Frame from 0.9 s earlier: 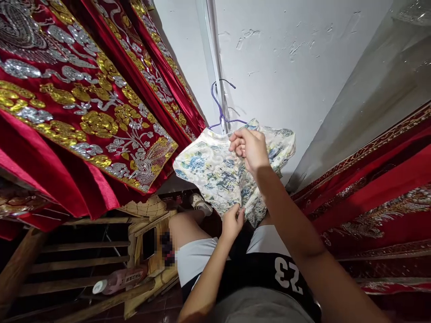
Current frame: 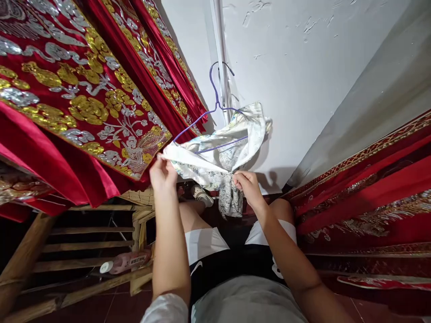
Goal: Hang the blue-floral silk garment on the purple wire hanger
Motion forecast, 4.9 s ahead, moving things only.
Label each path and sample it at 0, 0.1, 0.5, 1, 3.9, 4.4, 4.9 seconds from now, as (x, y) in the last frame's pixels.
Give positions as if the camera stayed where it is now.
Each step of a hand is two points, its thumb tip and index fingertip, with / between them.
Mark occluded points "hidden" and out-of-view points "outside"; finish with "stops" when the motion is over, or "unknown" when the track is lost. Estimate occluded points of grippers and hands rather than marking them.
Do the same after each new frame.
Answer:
blue-floral white garment: (226, 161) (231, 162) (235, 182) (238, 219) (217, 199) (174, 247) (218, 163)
purple wire hanger: (218, 118) (218, 119) (209, 123) (209, 123) (173, 159) (181, 199) (230, 98)
right hand: (234, 177)/(238, 187) (237, 184)/(240, 193) (249, 199)/(255, 210) (237, 193)/(223, 197) (260, 235)/(239, 199) (232, 209)/(233, 173) (259, 142)/(268, 113)

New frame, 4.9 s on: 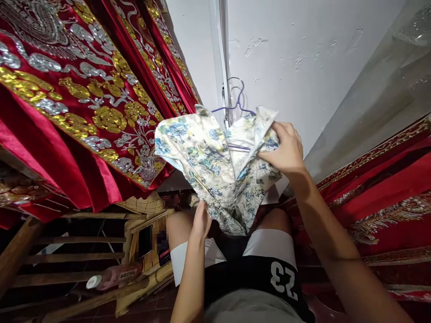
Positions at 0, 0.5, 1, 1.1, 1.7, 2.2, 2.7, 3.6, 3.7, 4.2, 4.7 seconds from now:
blue-floral white garment: (219, 170) (223, 185) (224, 182) (224, 181) (233, 172) (233, 174) (231, 170) (234, 168) (237, 173) (238, 215) (243, 230)
purple wire hanger: (236, 114) (231, 131) (231, 131) (231, 131) (231, 131) (231, 131) (231, 131) (228, 134) (225, 138) stops
right hand: (258, 152)/(266, 127) (249, 199)/(247, 203) (243, 205)/(248, 215) (244, 206)/(251, 218) (238, 211)/(240, 224) (246, 153)/(246, 164) (245, 141)/(243, 154) (244, 183)/(247, 193) (246, 188)/(249, 196) (248, 196)/(246, 207) (247, 233)/(240, 222)

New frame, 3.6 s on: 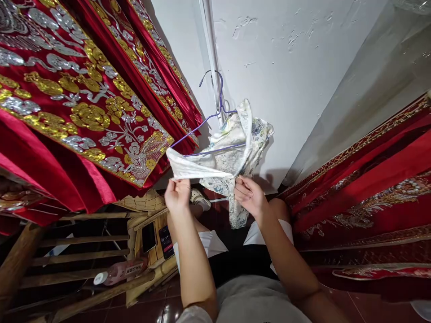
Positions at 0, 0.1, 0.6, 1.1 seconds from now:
blue-floral white garment: (229, 161) (232, 166) (235, 207) (240, 222)
left hand: (171, 175)/(172, 177) (184, 185)/(186, 185) (232, 200)/(234, 203) (229, 211)/(226, 220)
right hand: (239, 176)/(242, 185) (241, 180)/(245, 188) (244, 188)/(243, 199) (243, 225)/(237, 214)

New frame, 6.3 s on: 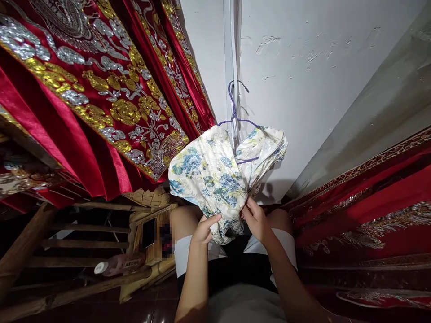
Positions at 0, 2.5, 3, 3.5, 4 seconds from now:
blue-floral white garment: (226, 179) (253, 208) (238, 218) (243, 191) (232, 185)
purple wire hanger: (236, 126) (236, 126) (236, 126) (236, 126) (248, 134)
left hand: (221, 214)/(221, 202) (245, 196)/(247, 200) (233, 194)/(238, 195) (224, 209)/(223, 210) (187, 171)/(195, 174)

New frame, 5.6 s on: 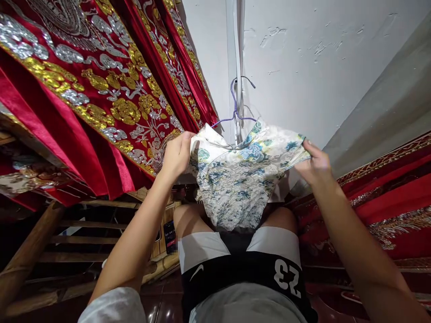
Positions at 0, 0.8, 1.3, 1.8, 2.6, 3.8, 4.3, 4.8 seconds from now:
blue-floral white garment: (241, 172) (181, 227) (222, 155) (234, 173) (233, 164) (243, 171) (244, 165) (248, 204)
purple wire hanger: (237, 123) (192, 177) (240, 107) (243, 121) (243, 121) (243, 121) (237, 127) (235, 131)
left hand: (191, 132)/(197, 143) (223, 137)/(226, 165) (205, 170)/(205, 164) (236, 202)/(229, 191) (238, 209)/(229, 202) (242, 133)/(242, 139) (196, 171)/(201, 164) (240, 187)/(243, 190)
right hand: (303, 132)/(285, 130) (245, 188)/(241, 158) (269, 141)/(278, 122) (251, 201)/(252, 204) (243, 205)/(242, 213) (244, 149)/(243, 157) (248, 192)/(249, 200) (255, 193)/(255, 200)

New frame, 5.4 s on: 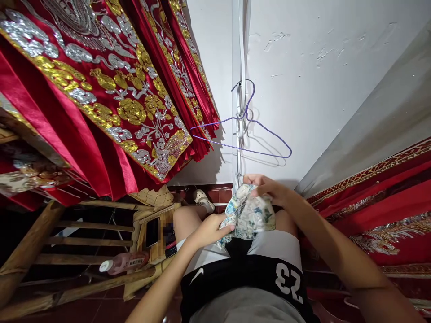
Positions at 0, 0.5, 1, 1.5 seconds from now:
blue-floral white garment: (248, 214) (234, 192) (244, 188) (237, 187)
purple wire hanger: (242, 135) (242, 135) (277, 128) (270, 133)
left hand: (232, 224)/(231, 224) (198, 212)/(205, 212) (202, 171)/(205, 178) (208, 149)/(209, 156)
right hand: (251, 198)/(250, 188) (245, 156)/(244, 144) (275, 160)/(287, 167) (266, 166)/(278, 173)

